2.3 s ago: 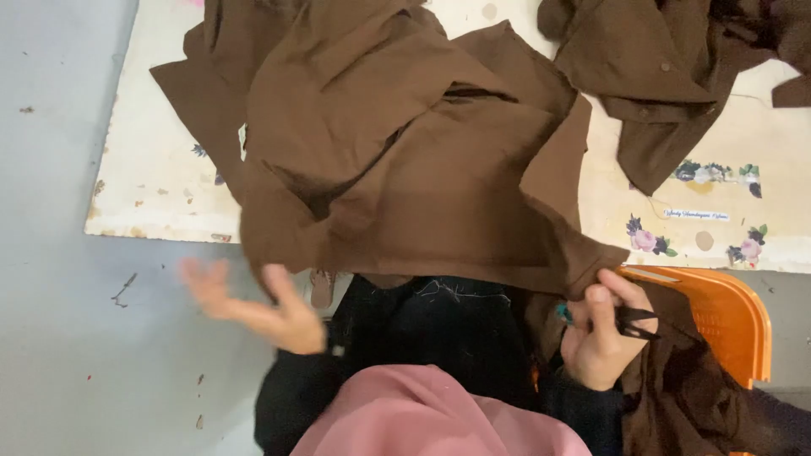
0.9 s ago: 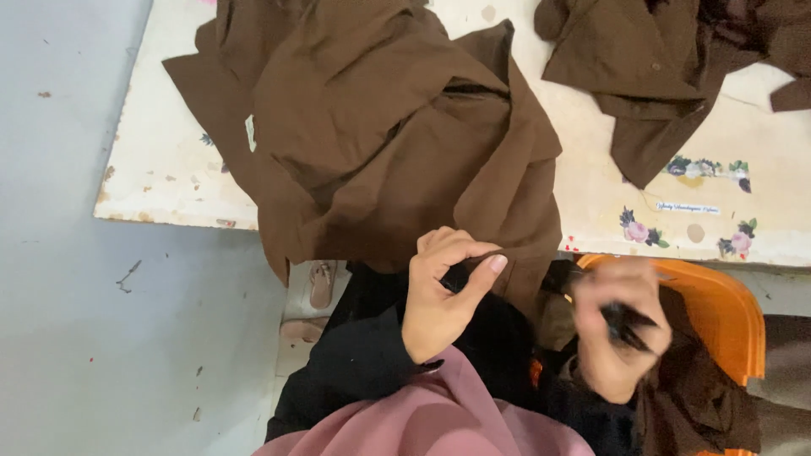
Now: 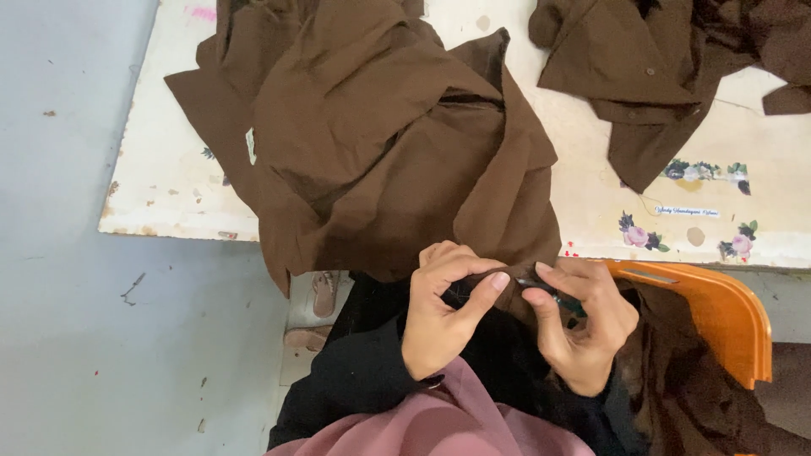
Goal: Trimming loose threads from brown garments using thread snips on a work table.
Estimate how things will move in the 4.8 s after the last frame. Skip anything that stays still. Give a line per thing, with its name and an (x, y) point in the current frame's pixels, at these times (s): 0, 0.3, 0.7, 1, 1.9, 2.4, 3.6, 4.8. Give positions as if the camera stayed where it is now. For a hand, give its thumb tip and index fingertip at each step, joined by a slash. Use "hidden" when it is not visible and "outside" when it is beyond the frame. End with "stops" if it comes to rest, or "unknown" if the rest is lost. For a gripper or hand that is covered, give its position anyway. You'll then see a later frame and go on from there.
brown shirt: (374, 149) (373, 149) (377, 151) (379, 151) (378, 152) (420, 167) (409, 169) (399, 162)
black and teal thread snips: (553, 294) (537, 283) (579, 331) (565, 353) (581, 318) (769, 350) (510, 327) (632, 251)
left hand: (506, 277)/(508, 276) (506, 276)/(507, 275) (503, 276)/(488, 293) (506, 277)/(469, 298) (549, 290)/(567, 287) (486, 263)/(510, 263) (436, 255)/(473, 272) (414, 264)/(408, 241)
right hand: (531, 286)/(544, 270) (532, 281)/(540, 277) (527, 297)/(542, 290) (540, 319)/(541, 318) (548, 281)/(576, 282) outside/(773, 311) (481, 301)/(496, 291) (627, 222)/(611, 226)

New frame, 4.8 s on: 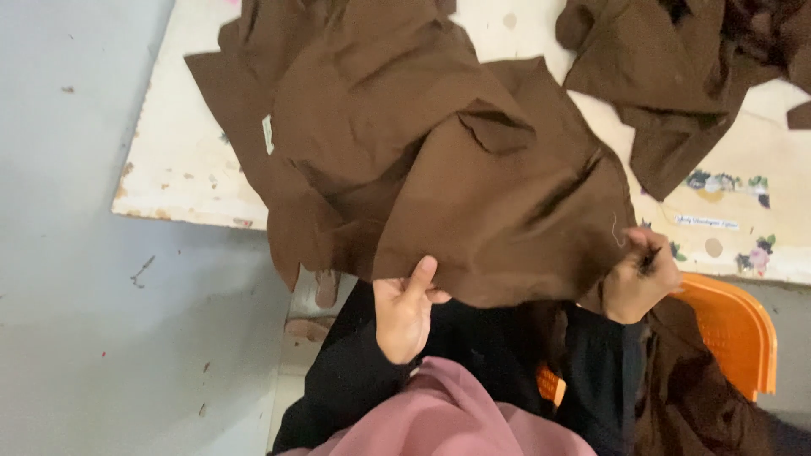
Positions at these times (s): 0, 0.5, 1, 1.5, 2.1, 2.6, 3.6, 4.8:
brown shirt: (418, 158) (408, 152) (415, 148) (420, 159) (407, 144) (426, 148) (440, 151) (431, 130)
black and teal thread snips: (649, 260) (621, 291) (660, 282) (636, 285) (421, 243) (482, 293) (619, 172) (540, 163)
left hand: (430, 262)/(424, 238) (314, 225)/(301, 206) (303, 250)/(321, 221) (348, 272)/(361, 324) (395, 228)/(368, 181) (358, 92)/(361, 86) (352, 111)/(364, 115) (457, 195)/(448, 198)
right hand: (646, 230)/(629, 234) (600, 267)/(591, 261) (647, 255)/(637, 255) (628, 243)/(624, 235) (410, 237)/(406, 202) (452, 272)/(451, 272) (585, 153)/(580, 176) (496, 148)/(503, 140)

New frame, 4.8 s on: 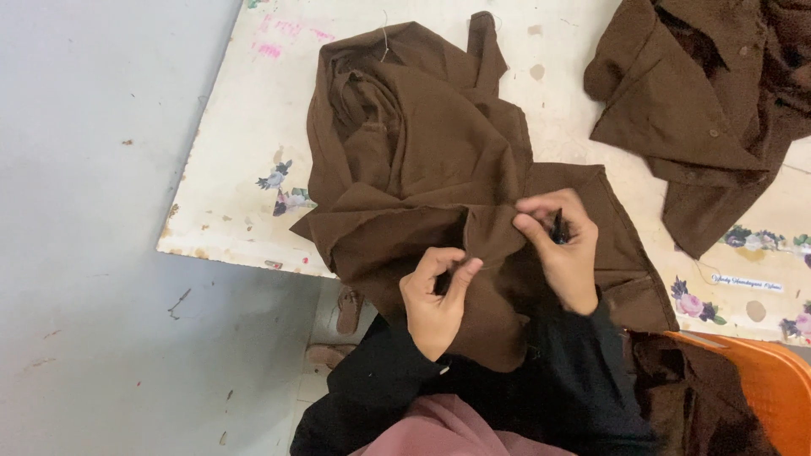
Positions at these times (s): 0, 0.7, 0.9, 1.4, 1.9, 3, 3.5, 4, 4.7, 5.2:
brown shirt: (450, 190) (463, 212) (463, 218) (463, 218) (465, 220) (475, 234) (486, 257) (465, 233) (486, 237) (566, 196)
black and teal thread snips: (559, 228) (480, 364) (475, 357) (473, 335) (499, 344) (784, 361) (805, 425) (633, 276) (775, 288) (808, 325)
left hand: (474, 258)/(465, 260) (432, 289)/(429, 307) (433, 304)/(430, 321) (442, 316)/(436, 332) (388, 226)/(399, 246) (359, 280)/(359, 293) (369, 364)/(362, 370) (356, 256)/(326, 237) (330, 257)/(300, 240) (266, 10)/outside
right hand: (514, 211)/(521, 203) (486, 344)/(452, 341) (475, 336)/(452, 325) (470, 323)/(459, 322) (465, 342)/(470, 309) (773, 324)/(791, 338) outside (613, 265)/(641, 245) (744, 272)/(763, 280) unknown

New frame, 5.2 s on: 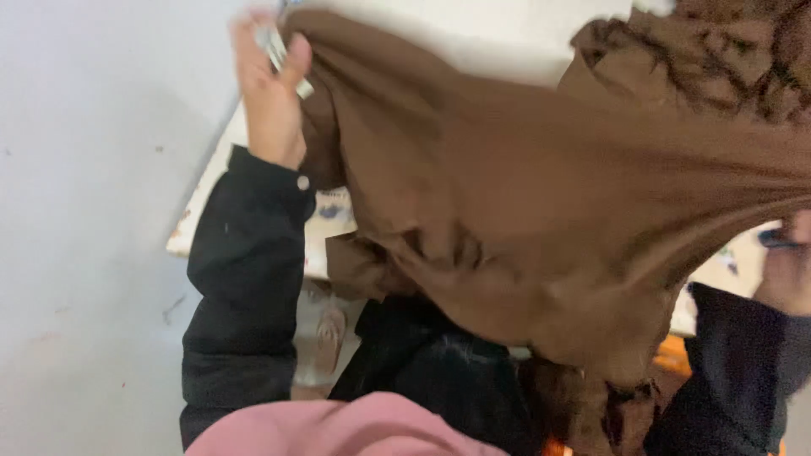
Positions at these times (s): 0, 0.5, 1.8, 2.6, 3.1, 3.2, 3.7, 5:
brown shirt: (520, 196) (513, 234) (505, 251) (505, 253) stops
black and teal thread snips: (723, 323) (755, 356) (481, 338) (446, 346) (443, 352) (448, 356) (475, 346) (471, 318)
left hand: (311, 54)/(269, 30) (341, 266)/(343, 253) (380, 276)/(367, 228) (366, 269)/(357, 254) (472, 272)/(448, 274) (474, 264)/(448, 267) (429, 274)/(431, 284) (307, 277)/(268, 284)

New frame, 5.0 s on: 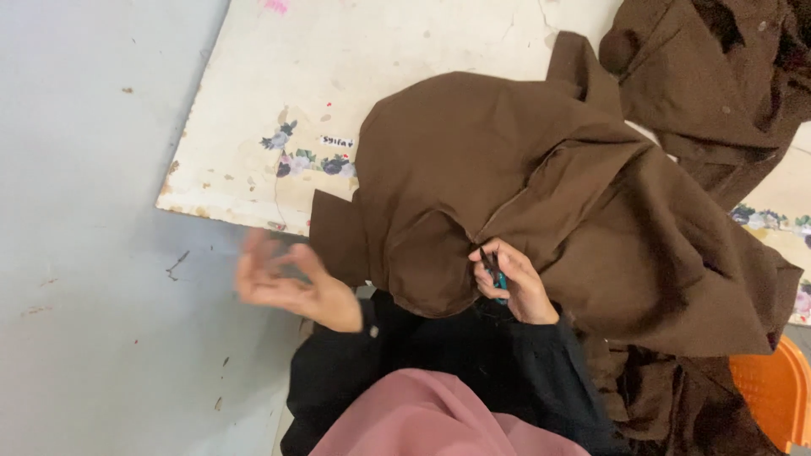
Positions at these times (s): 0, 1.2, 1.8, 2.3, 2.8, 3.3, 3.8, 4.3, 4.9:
brown shirt: (545, 209) (418, 235) (477, 265) (508, 312) (551, 91) (493, 220) (485, 215) (483, 228) (476, 239)
black and teal thread snips: (494, 274) (523, 270) (736, 335) (717, 316) (701, 299) (687, 285) (623, 207) (604, 260) (662, 287)
left hand: (304, 236)/(258, 244) (270, 237)/(283, 200) (228, 260)/(233, 230) (211, 223)/(232, 239) outside (378, 213)/(369, 204) (458, 205)/(436, 163) (507, 243)/(501, 184) (484, 261)/(504, 250)
right hand: (502, 252)/(474, 257) (497, 257)/(505, 257) (700, 317)/(750, 249) unknown

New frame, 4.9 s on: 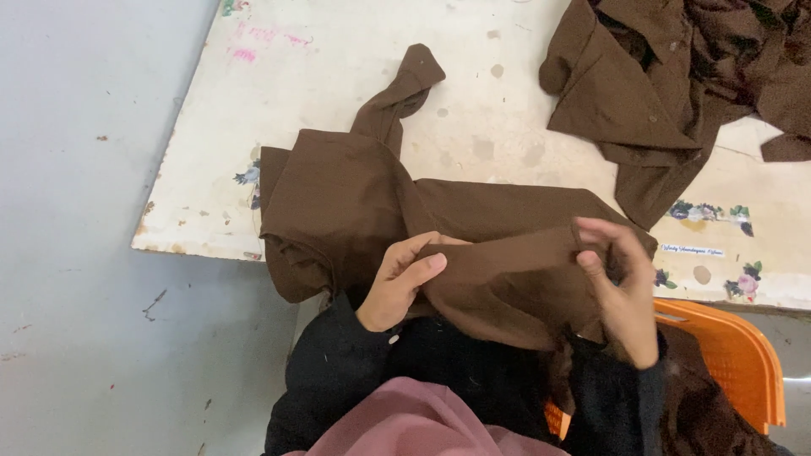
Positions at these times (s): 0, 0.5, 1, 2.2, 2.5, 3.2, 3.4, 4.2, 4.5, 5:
black and teal thread snips: (613, 269) (631, 301) (631, 332) (576, 331) (612, 417) (543, 315) (542, 315) (542, 317) (536, 319) (568, 328)
left hand: (449, 257)/(468, 246) (449, 257)/(438, 255) (456, 275)/(453, 281) (496, 301)/(492, 288) (467, 286)/(460, 266) (472, 281)/(477, 280) (473, 281)/(481, 288) (490, 284)/(477, 303) (496, 289)/(471, 320) (498, 291)/(490, 305)
right hand: (578, 247)/(573, 220) (586, 273)/(595, 275) (597, 293)/(586, 316) (533, 315)/(542, 302) (587, 432)/(546, 408) (507, 313)/(527, 307) (527, 305)/(541, 313) (513, 306)/(533, 317) (519, 312)/(528, 318) (552, 333)/(582, 311)

